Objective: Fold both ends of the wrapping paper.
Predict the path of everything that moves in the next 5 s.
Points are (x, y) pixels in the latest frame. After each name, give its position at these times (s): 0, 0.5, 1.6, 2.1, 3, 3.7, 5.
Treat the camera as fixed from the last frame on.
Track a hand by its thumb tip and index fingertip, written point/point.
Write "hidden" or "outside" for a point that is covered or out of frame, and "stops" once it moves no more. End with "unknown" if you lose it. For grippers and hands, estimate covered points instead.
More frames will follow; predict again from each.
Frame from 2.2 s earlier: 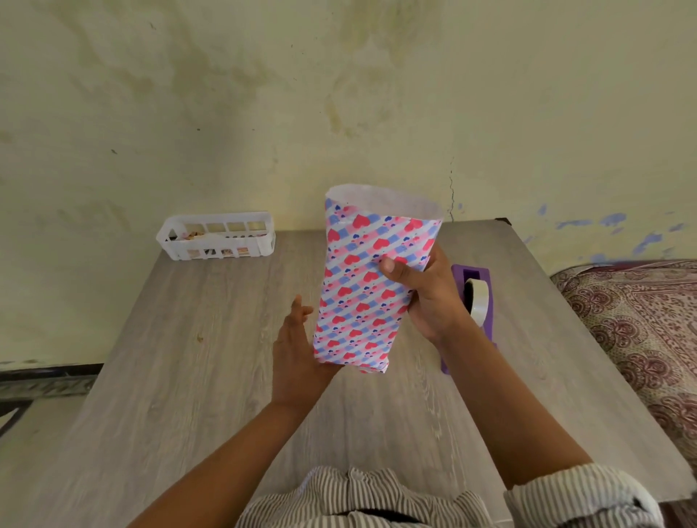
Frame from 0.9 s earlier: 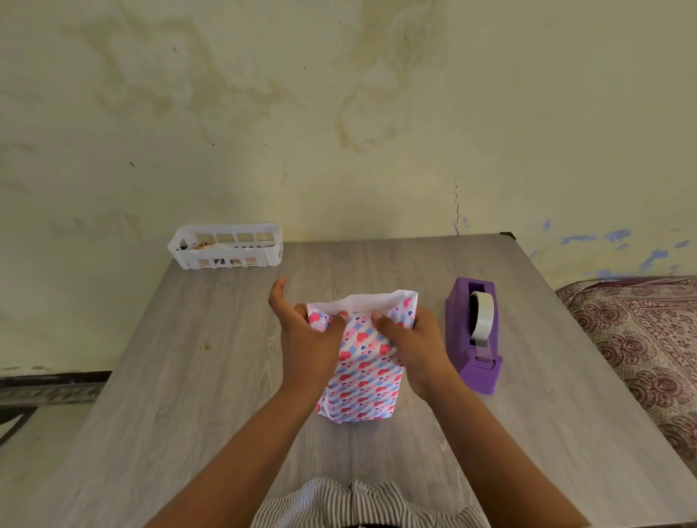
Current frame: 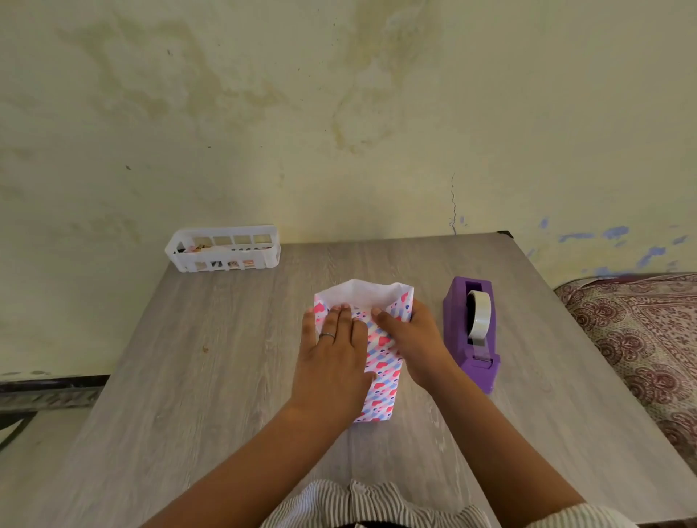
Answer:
piece of clear tape: hidden hidden hidden hidden (479, 360) (448, 310) (360, 305)
left hand: (369, 400)/(343, 340) (375, 338)/(370, 293) (371, 345)/(362, 298) (371, 347)/(360, 298) (363, 346)/(359, 295) (350, 378)/(347, 326) (355, 361)/(353, 301)
right hand: (375, 301)/(381, 297) (383, 303)/(385, 295) (476, 349)/(481, 350) (486, 340)/(489, 344) (470, 369)/(469, 375) (444, 315)/(441, 302) (360, 298)/(358, 305)

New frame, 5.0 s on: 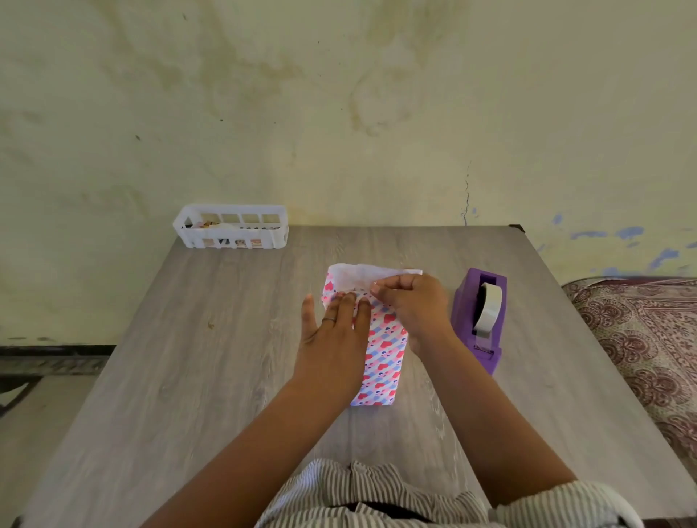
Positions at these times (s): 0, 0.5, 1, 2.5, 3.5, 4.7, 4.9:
package in heart-patterned wrapping paper: (377, 335) (373, 335) (375, 338) (369, 355) (374, 353) (367, 353) (365, 352)
left hand: (362, 346)/(364, 285) (363, 345)/(364, 284) (348, 389)/(351, 326) (379, 332)/(373, 280) (382, 339)/(377, 298) (346, 319)/(344, 288) (341, 303)/(337, 282)
right hand: (370, 283)/(369, 290) (375, 292)/(388, 274) (382, 288)/(385, 254) (369, 324)/(363, 307) (406, 290)/(403, 296) (389, 341)/(382, 324) (388, 339)/(381, 324)

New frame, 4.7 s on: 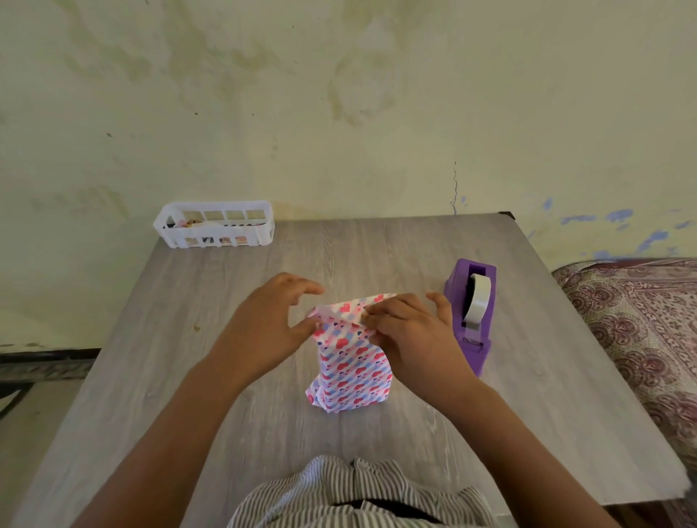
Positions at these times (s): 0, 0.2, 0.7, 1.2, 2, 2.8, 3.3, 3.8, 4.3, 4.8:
package in heart-patterned wrapping paper: (352, 353) (350, 352) (352, 353) (352, 354) (365, 357) (370, 329) stops
left hand: (329, 319)/(326, 287) (323, 303)/(319, 282) (331, 304)/(335, 283) (343, 356)/(342, 324) (359, 358)/(358, 334) (357, 334)/(365, 317) (355, 339)/(363, 317) (357, 335)/(360, 312) stops
right hand: (375, 339)/(367, 323) (373, 338)/(366, 322) (378, 342)/(366, 322) (372, 345)/(369, 332) (389, 358)/(382, 319) (405, 333)/(406, 318) (474, 328)/(470, 337) (472, 333)/(472, 334) (476, 342)/(476, 344) (465, 350)/(468, 357)

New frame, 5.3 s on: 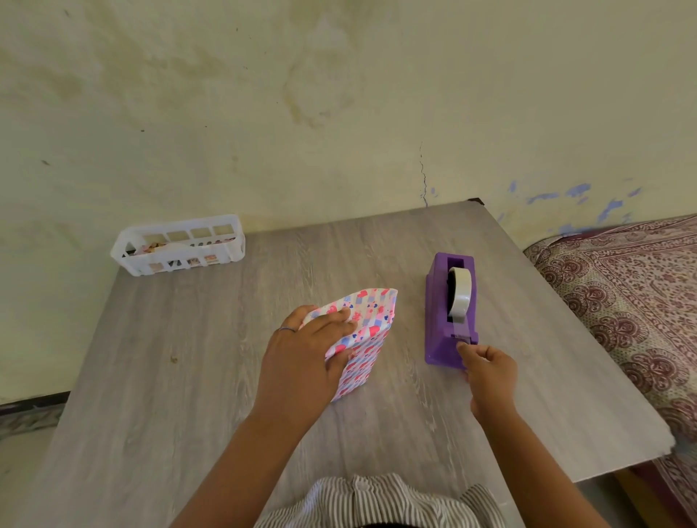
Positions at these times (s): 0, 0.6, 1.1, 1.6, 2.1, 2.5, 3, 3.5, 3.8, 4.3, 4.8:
package in heart-patterned wrapping paper: (359, 336) (361, 337) (362, 338) (367, 340) (377, 339) (391, 347) (376, 350) (366, 351) (365, 352) (354, 350) (346, 349)
piece of clear tape: (461, 341) (463, 345) (422, 346) (398, 344) (402, 350) (411, 356) (405, 361) hidden hidden hidden hidden
left hand: (343, 343)/(347, 321) (344, 349)/(347, 321) (344, 354)/(348, 324) (362, 370)/(358, 303) (370, 382)/(369, 320) (383, 390)/(386, 329) (377, 393)/(360, 322) (364, 391)/(345, 325) (362, 393)/(346, 328) (336, 372)/(331, 310) (338, 343)/(324, 314)
right hand: (459, 345)/(460, 351) (460, 349)/(470, 352) (421, 362)/(420, 339) (379, 352)/(405, 341) (379, 354)/(404, 342) (386, 348)/(409, 345) (373, 361)/(395, 339) (358, 370)/(381, 329) (360, 377)/(382, 343) (359, 375)/(371, 321) (333, 389)/(366, 327)

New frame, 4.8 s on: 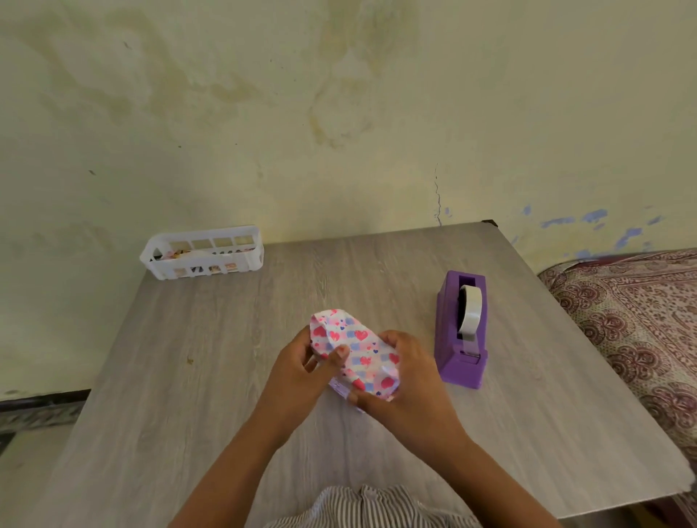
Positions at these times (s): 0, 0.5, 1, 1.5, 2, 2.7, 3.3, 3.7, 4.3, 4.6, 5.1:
package in heart-patterned wrapping paper: (356, 356) (365, 398) (358, 394) (358, 392) (361, 391) (366, 386) (364, 389) (363, 394) stops
left hand: (349, 349)/(337, 322) (355, 343)/(363, 341) (354, 331)/(340, 319) (341, 326)/(340, 320) (347, 331)/(345, 321) (355, 336)/(348, 314) (359, 323)/(352, 319) (350, 328)/(345, 321) (358, 337)/(353, 334) (357, 332)/(342, 317) (356, 321)/(344, 317)
right hand: (341, 394)/(376, 336) (379, 367)/(382, 360) (359, 356)/(364, 338) (362, 361)/(367, 341) (362, 358)/(373, 346) (371, 358)/(383, 348) (365, 355)/(381, 344) (366, 364)/(379, 348) (366, 371)/(381, 353) (365, 374)/(376, 354) (365, 369)/(375, 348)

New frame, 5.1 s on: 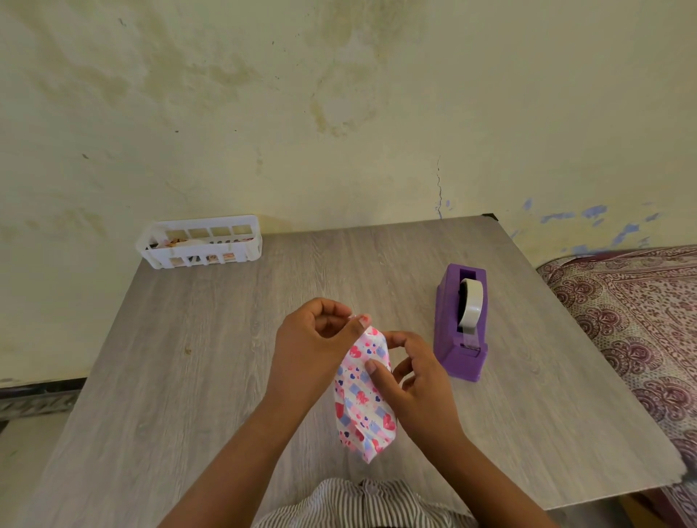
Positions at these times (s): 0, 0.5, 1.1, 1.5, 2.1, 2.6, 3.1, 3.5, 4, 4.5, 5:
package in heart-patterned wrapping paper: (365, 391) (364, 390) (368, 383) (372, 380) (370, 381) (368, 384) (372, 391) (373, 394) (379, 390) (382, 375) (383, 377)
left hand: (360, 313)/(347, 309) (354, 316)/(347, 308) (356, 328)/(361, 316) (355, 326)/(347, 312) (354, 316)/(352, 316) (353, 321)/(343, 304) (356, 328)/(351, 301) (356, 331)/(359, 331) (362, 334)/(371, 330) (371, 340)/(376, 317) (395, 421)/(378, 319)
right hand: (368, 361)/(378, 340) (366, 355)/(377, 339) (373, 353)/(383, 334) (375, 352)/(383, 334) (372, 349)/(383, 334) (371, 347)/(383, 330) (353, 345)/(364, 338) (362, 339)/(371, 341) (374, 329)/(382, 339) (393, 315)/(384, 320) (388, 327)/(388, 325)

